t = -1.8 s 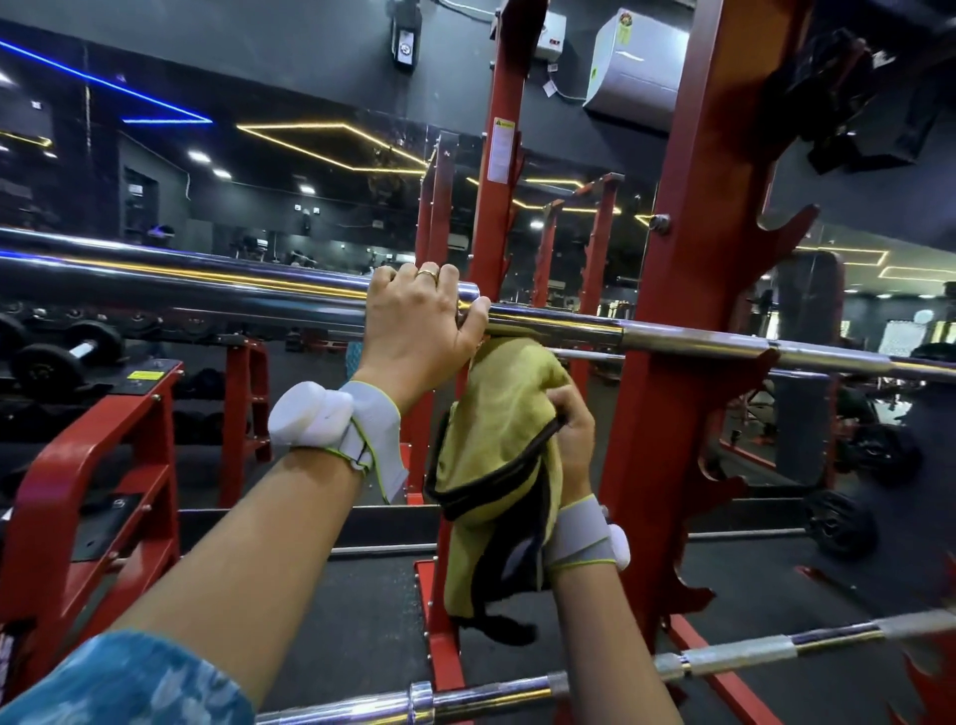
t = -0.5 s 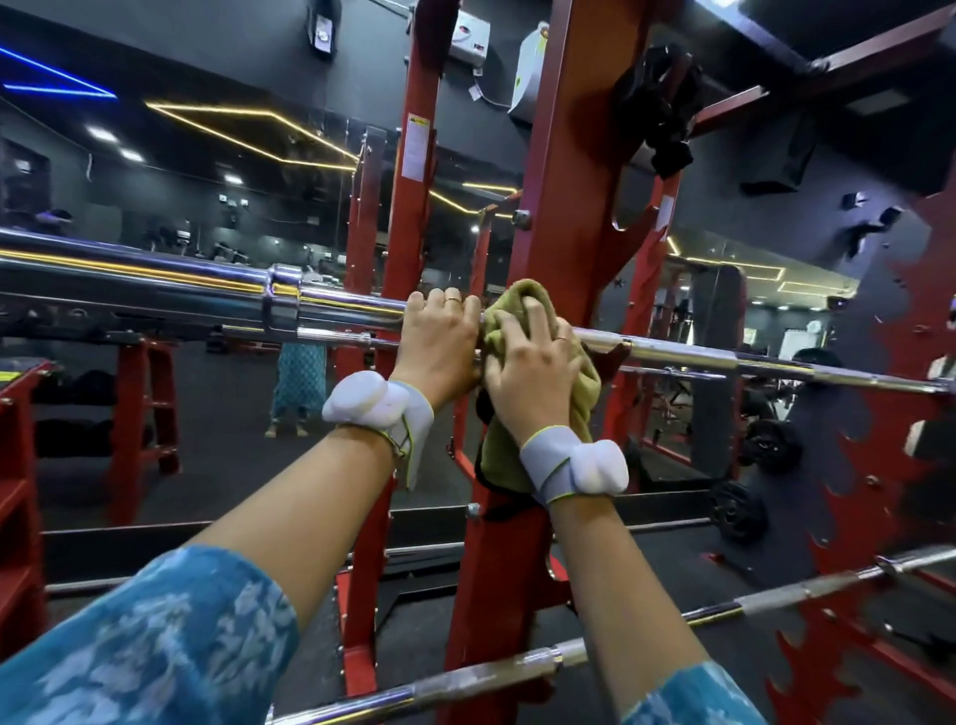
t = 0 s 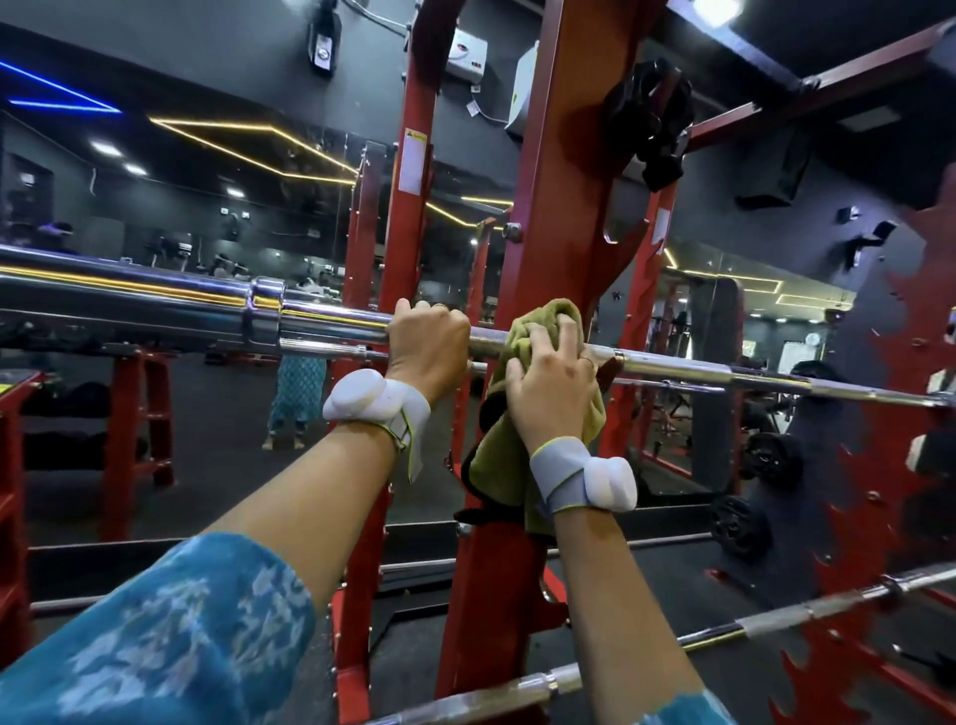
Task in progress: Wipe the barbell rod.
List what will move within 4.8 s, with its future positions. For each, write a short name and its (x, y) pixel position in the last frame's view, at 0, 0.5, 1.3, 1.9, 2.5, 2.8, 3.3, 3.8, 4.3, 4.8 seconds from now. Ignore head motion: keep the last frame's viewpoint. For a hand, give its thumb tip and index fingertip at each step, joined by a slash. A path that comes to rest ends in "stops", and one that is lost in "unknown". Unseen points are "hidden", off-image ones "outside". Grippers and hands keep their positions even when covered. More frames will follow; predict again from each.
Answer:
olive green cloth with black trim: (533, 411) (544, 406) (548, 426) (681, 407) (677, 414) (637, 420) (662, 404) (656, 401) (667, 408) (680, 410)
left hand: (449, 351)/(441, 344) (467, 340)/(448, 324) (477, 364)/(451, 335) (618, 361)/(584, 368) (614, 350)/(586, 359) (623, 350)/(588, 351) (613, 352)/(588, 359) (612, 353)/(592, 362) (621, 350)/(594, 364) (631, 368)/(619, 344)
right hand: (518, 355)/(533, 324) (526, 358)/(542, 326) (534, 376)/(542, 340) (689, 355)/(681, 322) (663, 384)/(671, 349) (616, 411)/(617, 362) (630, 365)/(617, 340) (625, 348)/(610, 330) (647, 384)/(635, 360) (664, 388)/(654, 365)

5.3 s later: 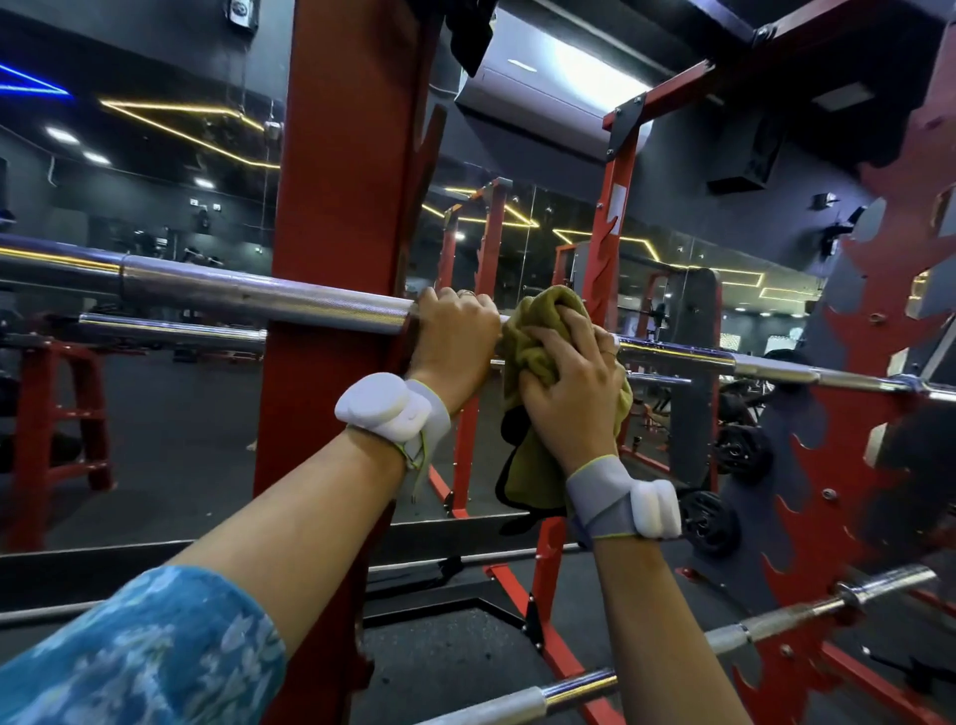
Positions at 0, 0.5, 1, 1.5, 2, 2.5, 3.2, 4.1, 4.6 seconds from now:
olive green cloth with black trim: (553, 398) (558, 402) (565, 402) (575, 405) (593, 405) (606, 403) (620, 403) (639, 410) (656, 404)
left hand: (475, 318)/(472, 304) (489, 322)/(472, 314) (487, 331)/(469, 314) (484, 330)/(466, 315) (504, 346)/(500, 309) (530, 332)/(511, 321) (530, 337)/(504, 329) (551, 354)/(527, 333) (579, 353)/(561, 333)
right hand: (524, 361)/(525, 334) (523, 373)/(528, 344) (531, 383)/(541, 347) (544, 371)/(552, 344) (573, 350)/(576, 330) (594, 353)/(599, 333) (590, 367)/(594, 336) (626, 368)/(632, 339) (637, 352)/(635, 329)

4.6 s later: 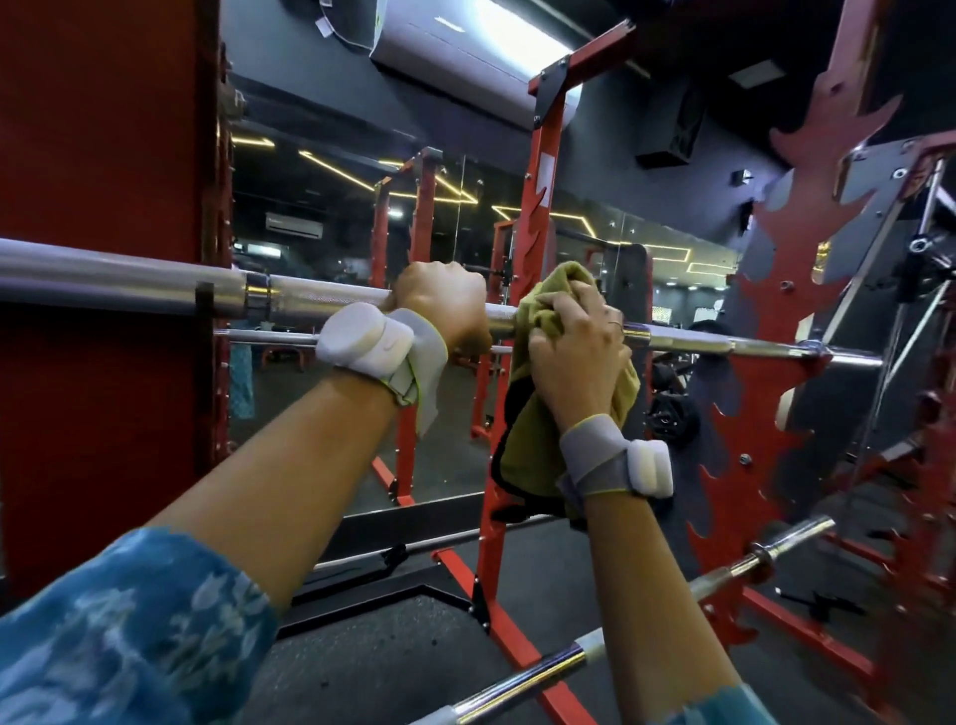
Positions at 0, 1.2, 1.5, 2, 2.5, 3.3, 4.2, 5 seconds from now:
olive green cloth with black trim: (562, 386) (570, 377) (585, 378) (580, 373) (572, 376) (586, 389) (583, 394) (632, 387)
left hand: (477, 331)/(457, 308) (497, 330)/(473, 323) (480, 327)/(464, 308) (446, 337)/(457, 336) (450, 334)/(456, 334) (456, 354)/(457, 337) (489, 322)/(479, 302) (520, 328)/(503, 315)
right hand: (538, 326)/(538, 300) (534, 345)/(518, 313) (553, 321)/(541, 295) (546, 326)/(538, 299) (539, 340)/(534, 307) (560, 361)/(553, 329) (562, 369)/(550, 337) (616, 352)/(614, 317)

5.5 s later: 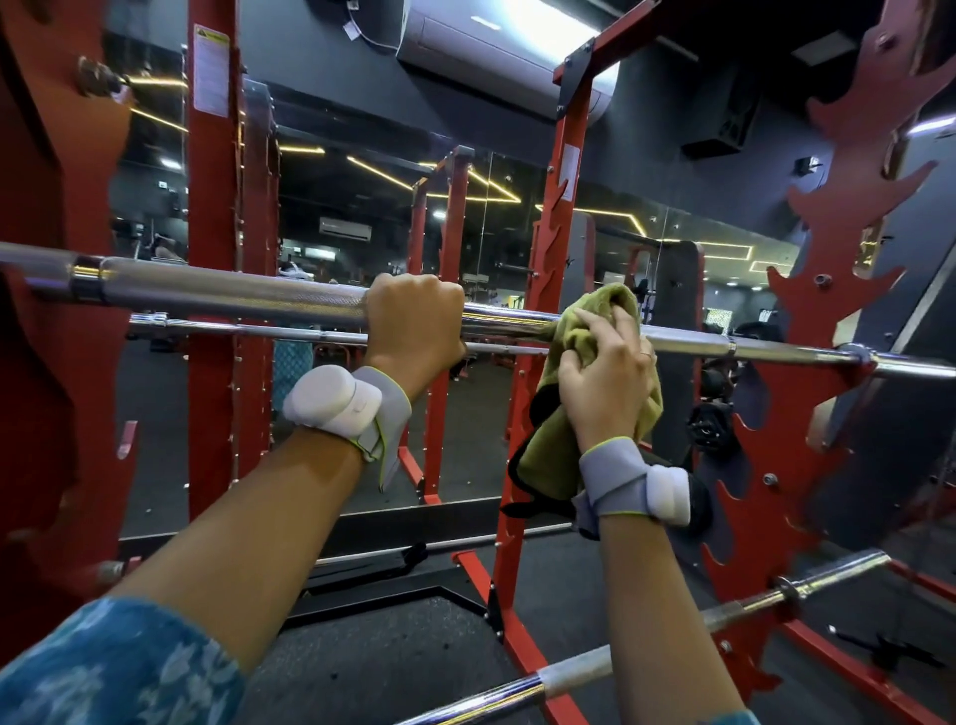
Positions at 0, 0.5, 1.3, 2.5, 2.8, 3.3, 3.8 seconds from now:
olive green cloth with black trim: (586, 396) (621, 389) (606, 377) (506, 353) (493, 344) (556, 348) (534, 354)
left hand: (453, 322)/(434, 311) (454, 323)/(433, 312) (434, 362)/(422, 343) (413, 311)/(392, 303) (430, 304)/(395, 308) (425, 318)/(391, 303) (423, 319)/(392, 303)
right hand: (576, 350)/(579, 306) (609, 334)/(605, 309) (569, 306)/(557, 299) (445, 260)/(474, 268) (424, 265)/(449, 277) (531, 266)/(540, 284) (521, 283)/(545, 264)

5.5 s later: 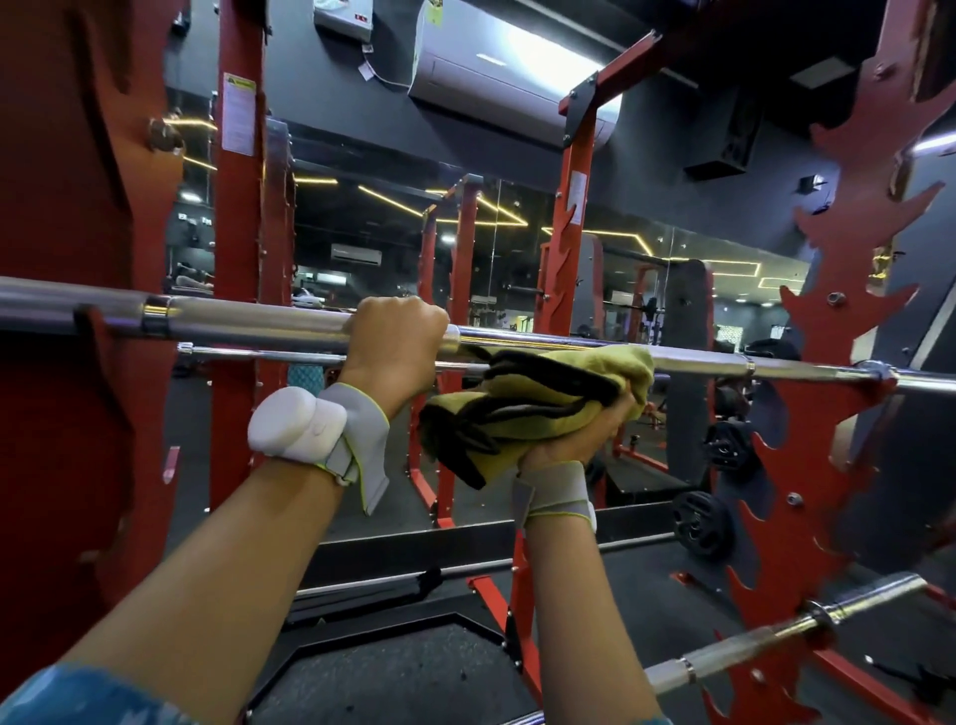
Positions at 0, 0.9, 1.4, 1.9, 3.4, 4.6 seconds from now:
olive green cloth with black trim: hidden hidden (630, 414) (665, 434) (692, 428) (713, 410)
left hand: (414, 342)/(426, 330) (447, 346)/(443, 323) (564, 353)/(555, 325) (597, 354)/(601, 336) (597, 350)/(592, 342) (609, 361)/(596, 346)

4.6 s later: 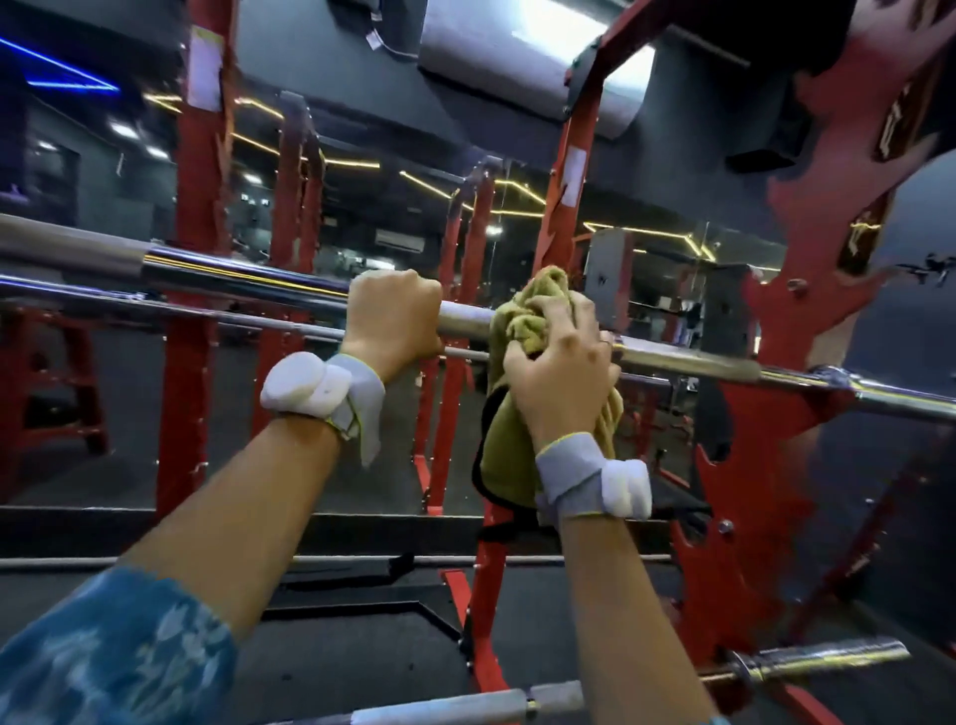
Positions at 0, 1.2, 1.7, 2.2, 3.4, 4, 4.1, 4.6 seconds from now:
olive green cloth with black trim: (541, 392) (583, 427) (605, 423) (556, 413) (545, 400) (582, 414) (592, 423) (622, 433)
left hand: (430, 323)/(422, 304) (432, 321)/(413, 305) (429, 319)/(411, 305) (417, 326)/(409, 306) (472, 320)/(472, 318) (484, 328)/(472, 312) stops
right hand: (517, 344)/(532, 304) (559, 384)/(570, 345) (585, 371)/(602, 336) (534, 358)/(547, 317) (507, 374)/(533, 322) (547, 388)/(558, 341) (558, 396)/(569, 352) (595, 397)/(606, 355)

